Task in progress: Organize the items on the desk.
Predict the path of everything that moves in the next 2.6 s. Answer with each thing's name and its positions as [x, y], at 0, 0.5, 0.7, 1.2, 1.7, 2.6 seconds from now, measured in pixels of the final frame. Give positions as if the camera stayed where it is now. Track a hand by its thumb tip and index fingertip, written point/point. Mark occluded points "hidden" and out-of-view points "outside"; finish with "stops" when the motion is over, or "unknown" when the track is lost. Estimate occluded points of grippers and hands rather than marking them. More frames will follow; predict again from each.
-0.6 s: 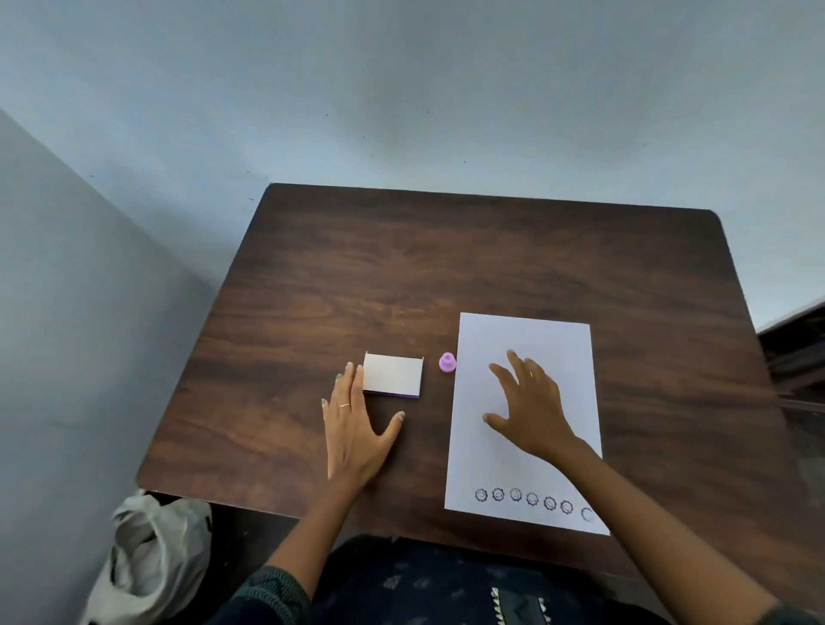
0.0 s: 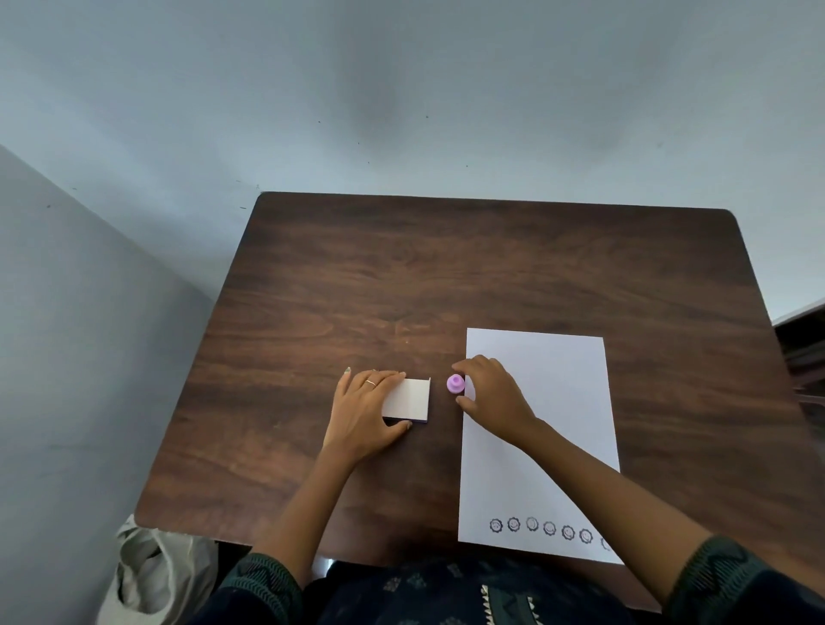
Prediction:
left hand: [407, 421]/[401, 373] [408, 417]/[403, 372] [409, 414]/[404, 369] [416, 420]/[396, 358] [486, 480]/[486, 430] [475, 471]/[477, 423]
right hand: [455, 394]/[456, 371] [446, 381]/[442, 367] [440, 384]/[436, 371] [462, 397]/[477, 345] [514, 467]/[540, 374] [500, 447]/[534, 370]

